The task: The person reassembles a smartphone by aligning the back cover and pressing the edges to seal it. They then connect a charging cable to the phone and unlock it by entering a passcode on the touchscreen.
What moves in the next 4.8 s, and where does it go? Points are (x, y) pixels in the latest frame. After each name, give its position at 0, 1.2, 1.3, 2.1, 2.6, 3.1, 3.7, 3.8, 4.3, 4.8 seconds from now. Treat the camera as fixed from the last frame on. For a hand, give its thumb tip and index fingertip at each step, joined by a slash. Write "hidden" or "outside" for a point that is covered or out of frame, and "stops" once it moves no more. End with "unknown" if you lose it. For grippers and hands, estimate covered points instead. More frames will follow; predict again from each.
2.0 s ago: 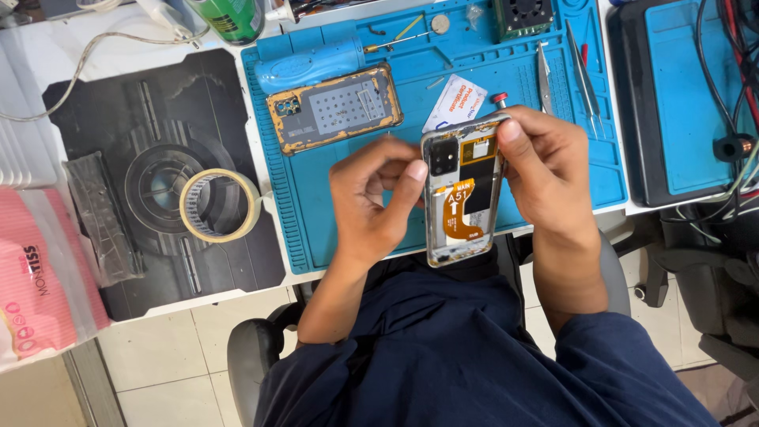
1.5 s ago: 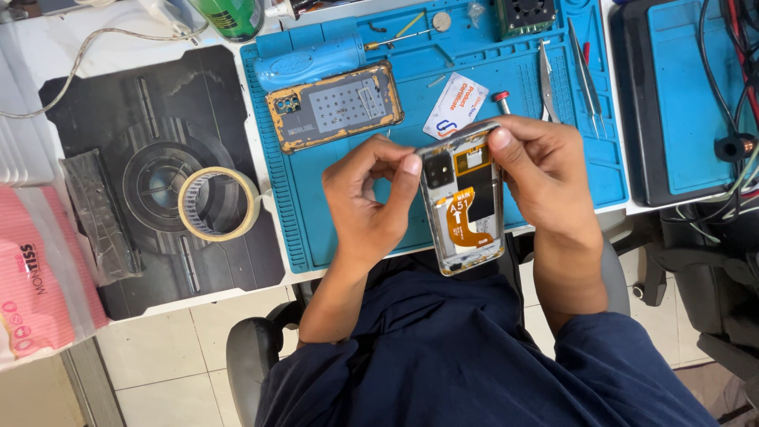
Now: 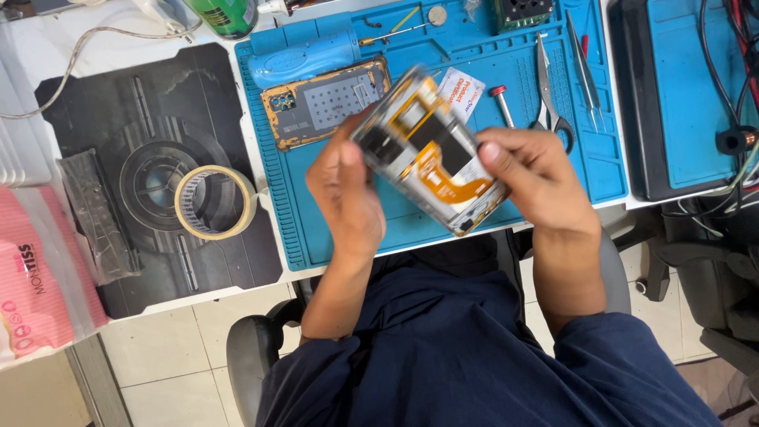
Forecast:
smartphone with exposed back: (434, 154) (424, 165) (430, 174) (460, 199) (455, 200) (455, 206) (451, 212) (452, 213) stops
left hand: (352, 148)/(372, 109) (395, 153)/(445, 104) (404, 154)/(465, 143) (449, 171)/(481, 131) (442, 161)/(493, 183) (444, 167)/(481, 204) (443, 173)/(484, 217) (442, 173)/(485, 225) (448, 169)/(505, 221) (451, 176)/(497, 230)
right hand: (487, 149)/(462, 150) (476, 194)/(496, 162) (452, 199)/(478, 176) (478, 214)/(465, 195) (475, 200)/(462, 173) (475, 216)/(459, 186) (486, 213)/(464, 185) (493, 211)/(466, 185) (497, 214)/(466, 180) (517, 208)/(467, 176)

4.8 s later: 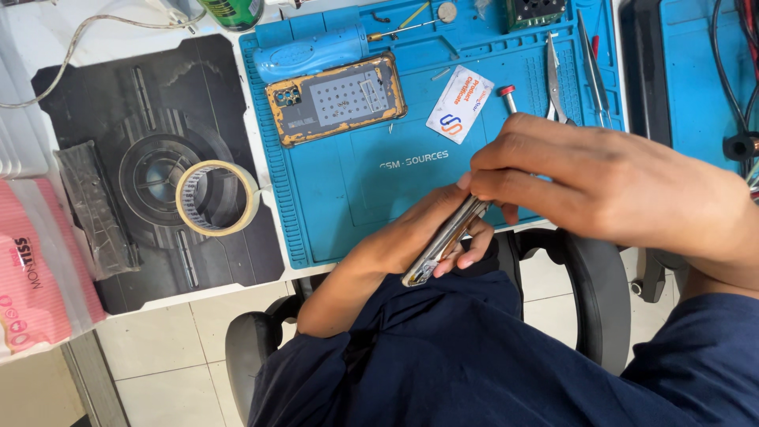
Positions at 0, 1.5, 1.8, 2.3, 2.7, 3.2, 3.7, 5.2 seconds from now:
left hand: (459, 173)/(502, 229) (453, 174)/(486, 230) (452, 173)/(500, 219) (454, 173)/(482, 235) (453, 174)/(499, 176) (459, 181)/(479, 138) (461, 187)/(452, 127) (466, 189)/(455, 127)
right hand: (526, 207)/(477, 173) (528, 200)/(479, 179) (512, 211)/(478, 188) (502, 208)/(469, 179) (487, 220)/(469, 190) (476, 222)/(478, 196) (480, 225)/(477, 196) (509, 191)/(472, 185)

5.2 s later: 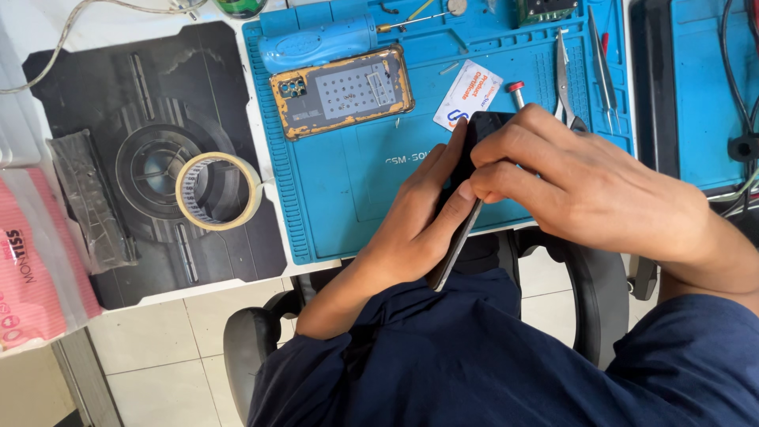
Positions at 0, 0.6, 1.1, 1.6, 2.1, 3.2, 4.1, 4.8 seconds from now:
smartphone with exposed back: (468, 202) (464, 204) (461, 192) (436, 181) (445, 173) (455, 175) stops
left hand: (472, 186)/(460, 123) (463, 188)/(462, 128) (452, 187)/(475, 123) (434, 182)/(453, 106) (455, 182)/(424, 94) (478, 187)/(435, 99) (476, 189)/(436, 102) (482, 192)/(437, 105)
right hand: (515, 189)/(479, 183) (512, 134)/(509, 143) (577, 63)/(587, 72) (543, 93)/(533, 95) (485, 135)/(474, 116) (471, 170)/(452, 83) (472, 167)/(447, 94) (478, 153)/(453, 100)

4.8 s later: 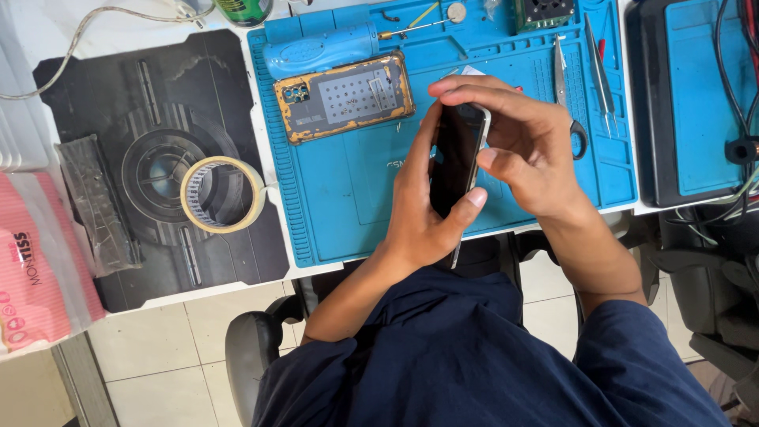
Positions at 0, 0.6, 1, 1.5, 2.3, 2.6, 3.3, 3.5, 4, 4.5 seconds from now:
smartphone with exposed back: (457, 180) (455, 179) (456, 178) (450, 176) (407, 169) (413, 167) (401, 173) (397, 188) (398, 190) (404, 183)
red-capped precision screwdriver: (518, 89) (518, 89) (518, 89) (518, 89) (518, 89) (518, 89) (518, 89) (518, 89) (518, 89) (525, 147)
white product certificate card: (471, 71) (471, 71) (471, 71) (471, 71) (471, 71) (471, 71) (471, 71) (471, 71) (469, 131) (478, 103)
left hand: (481, 192)/(436, 108) (479, 191)/(435, 108) (480, 190)/(435, 107) (465, 185)/(434, 102) (402, 167)/(396, 102) (423, 174)/(374, 110) (395, 222)/(348, 142) (378, 234)/(341, 162) (374, 239)/(337, 171) (373, 230)/(360, 169)
right hand: (476, 153)/(452, 103) (477, 157)/(448, 94) (479, 168)/(449, 96) (483, 174)/(460, 75) (476, 381)/(497, 419) (476, 259)/(540, 203) (441, 228)/(460, 122) (435, 227)/(439, 136) (444, 220)/(433, 152) (520, 126)/(529, 83)

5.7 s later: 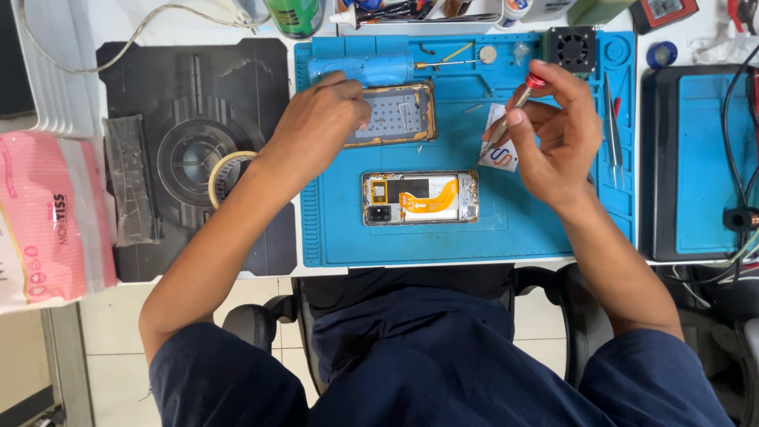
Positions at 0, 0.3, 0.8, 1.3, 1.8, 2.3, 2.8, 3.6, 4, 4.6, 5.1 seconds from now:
red-capped precision screwdriver: (509, 116) (506, 122) (506, 161) (496, 167) (482, 150) (422, 151) (408, 152) (397, 158) (397, 156) (401, 154) (408, 159)
left hand: (348, 122)/(356, 122) (399, 150)/(397, 149) (437, 174)/(436, 171) (435, 174)/(433, 168) (435, 177)/(432, 168) (382, 198)/(382, 176) (384, 190)/(383, 177) (382, 193)/(379, 174) (383, 193)/(383, 176) (345, 128)/(364, 113) (355, 133)/(370, 125)
right hand: (513, 110)/(538, 67) (511, 117)/(553, 76) (511, 161)/(551, 151) (494, 168)/(540, 153) (461, 167)/(509, 126) (420, 168)/(429, 121) (411, 171)/(412, 129) (398, 170)/(388, 145) (396, 172)/(390, 148) (404, 162)/(391, 145) (396, 177)/(392, 147)

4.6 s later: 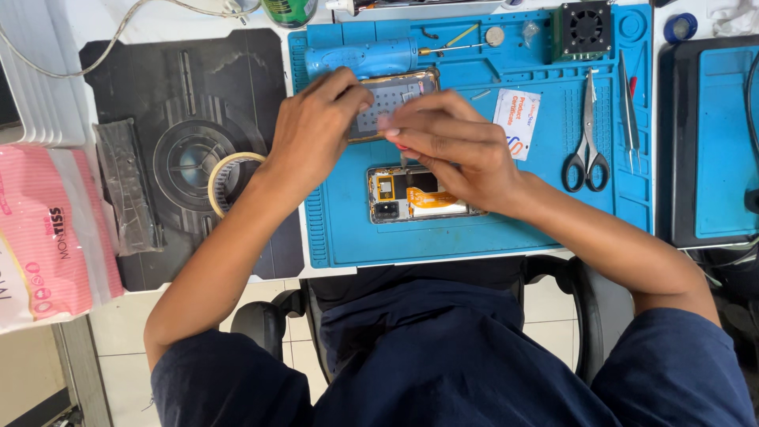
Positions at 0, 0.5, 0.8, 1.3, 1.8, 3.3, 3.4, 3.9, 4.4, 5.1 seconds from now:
red-capped precision screwdriver: (402, 149) (408, 155) (402, 157) (404, 158) (438, 125) (482, 112) (493, 112) (489, 84) (481, 81) (471, 77)
roll of beige tape: (243, 186) (243, 186) (243, 186) (243, 186) (243, 186) (243, 186) (243, 186) (388, 227) hidden hidden
left hand: (343, 119)/(363, 102) (354, 123)/(369, 114) (359, 123)/(370, 116) (367, 117)/(363, 112) (396, 132)/(382, 102) (384, 139)/(375, 92) (337, 186)/(316, 125) (380, 253)/(395, 172) unknown
right hand: (405, 155)/(392, 138) (397, 172)/(392, 141) (393, 167)/(388, 141) (395, 168)/(392, 138) (439, 119)/(447, 81) (477, 111)/(528, 78) (483, 112)/(535, 78) (480, 79)/(526, 24) (465, 74)/(480, 33) (463, 75)/(481, 14)

